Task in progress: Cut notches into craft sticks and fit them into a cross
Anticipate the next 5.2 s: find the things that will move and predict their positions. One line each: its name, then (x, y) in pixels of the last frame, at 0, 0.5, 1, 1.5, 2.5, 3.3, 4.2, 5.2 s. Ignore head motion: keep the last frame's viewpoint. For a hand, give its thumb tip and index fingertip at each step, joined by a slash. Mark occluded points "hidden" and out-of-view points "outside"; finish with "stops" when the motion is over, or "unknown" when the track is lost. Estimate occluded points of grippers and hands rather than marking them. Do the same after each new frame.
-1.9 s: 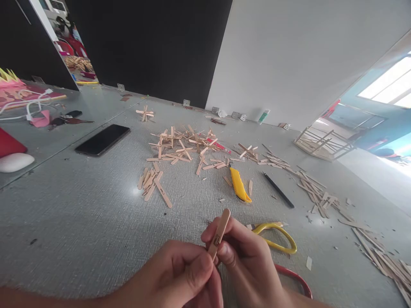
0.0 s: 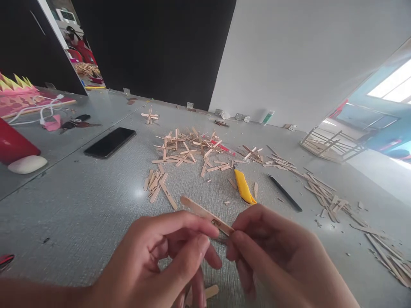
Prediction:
notched craft stick: (209, 217) (209, 219) (214, 228) (212, 238) (213, 261) (207, 257) (202, 247) (200, 261)
left hand: (215, 235)/(214, 243) (221, 223)/(224, 260) (223, 233)/(216, 272) (217, 252)/(223, 283) (227, 268)/(246, 295) (222, 258)/(225, 274) (220, 245)/(214, 256) (221, 243)/(211, 258)
right hand: (228, 229)/(234, 244) (222, 236)/(210, 251) (219, 249)/(212, 270) (218, 271)/(206, 288) (228, 298)/(214, 300) (222, 287)/(209, 302) (232, 260)/(227, 283) (243, 283)/(232, 274)

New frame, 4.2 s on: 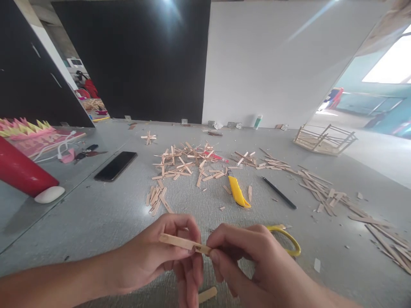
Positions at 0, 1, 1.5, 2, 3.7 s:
notched craft stick: (187, 246) (189, 259) (201, 246) (207, 233) (192, 219)
left hand: (200, 242)/(197, 251) (205, 242)/(199, 256) (189, 209)/(184, 238) (183, 218)/(193, 217) (197, 224)/(194, 239)
right hand: (212, 254)/(209, 273) (221, 271)/(220, 270) (239, 263)/(222, 248) (248, 268)/(228, 255) unknown

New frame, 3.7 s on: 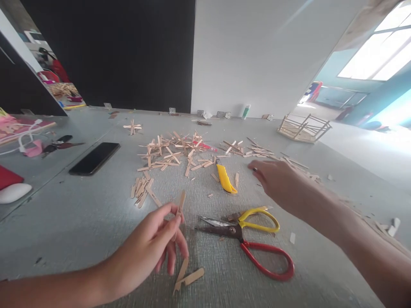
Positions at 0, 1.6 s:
notched craft stick: (180, 208) (188, 222)
left hand: (185, 213)/(182, 228) (188, 228)/(188, 245)

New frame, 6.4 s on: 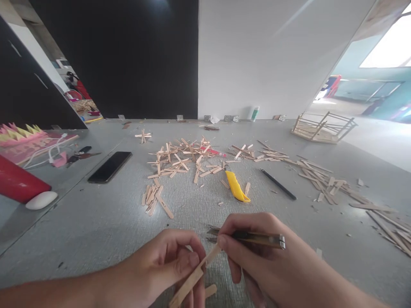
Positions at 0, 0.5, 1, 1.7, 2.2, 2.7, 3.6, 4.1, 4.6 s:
notched craft stick: (190, 284) (190, 290) (189, 293) hidden hidden (192, 210) (192, 223) (200, 228) (196, 225)
notched craft stick: hidden hidden hidden hidden hidden (189, 201) (189, 201) (190, 203) (196, 214)
notched craft stick: (211, 255) (213, 256) (209, 263) (215, 266) (220, 291) stops
scissors with red and yellow handles: (222, 235) (222, 235) (222, 235) (222, 235) (269, 229) (289, 197) (286, 196) (286, 200) (287, 206)
slim metal craft knife: (254, 239) (257, 241) (255, 251) (244, 239) hidden hidden hidden hidden hidden
left hand: (204, 242)/(201, 276) (208, 255)/(199, 277) (214, 261)/(198, 283) (205, 251)/(196, 265) (184, 228)/(191, 220) (192, 253)/(212, 233) (195, 238)/(192, 218) (187, 226)/(187, 227) (177, 223)/(189, 219)
right hand: (216, 235)/(228, 260) (216, 235)/(223, 254) (218, 245)/(226, 271) (246, 249)/(243, 255) (275, 221)/(271, 228) (274, 185)/(286, 192) (273, 194)/(276, 187) unknown

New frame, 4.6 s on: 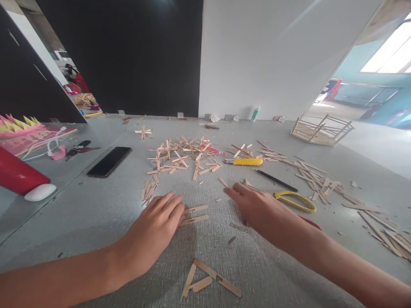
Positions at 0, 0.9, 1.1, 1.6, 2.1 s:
notched craft stick: (195, 220) (200, 237) (212, 256) (185, 204) (190, 201)
notched craft stick: (195, 209) (198, 212) (206, 211) (209, 197) (203, 211)
left hand: (176, 218)/(188, 214) (188, 231)/(194, 242) (194, 245)/(199, 247) (180, 214)/(184, 216) (182, 217)/(193, 198)
right hand: (257, 204)/(233, 209) (213, 228)/(209, 230) (221, 213)/(219, 222) (226, 203)/(223, 204) (221, 216)/(219, 218)

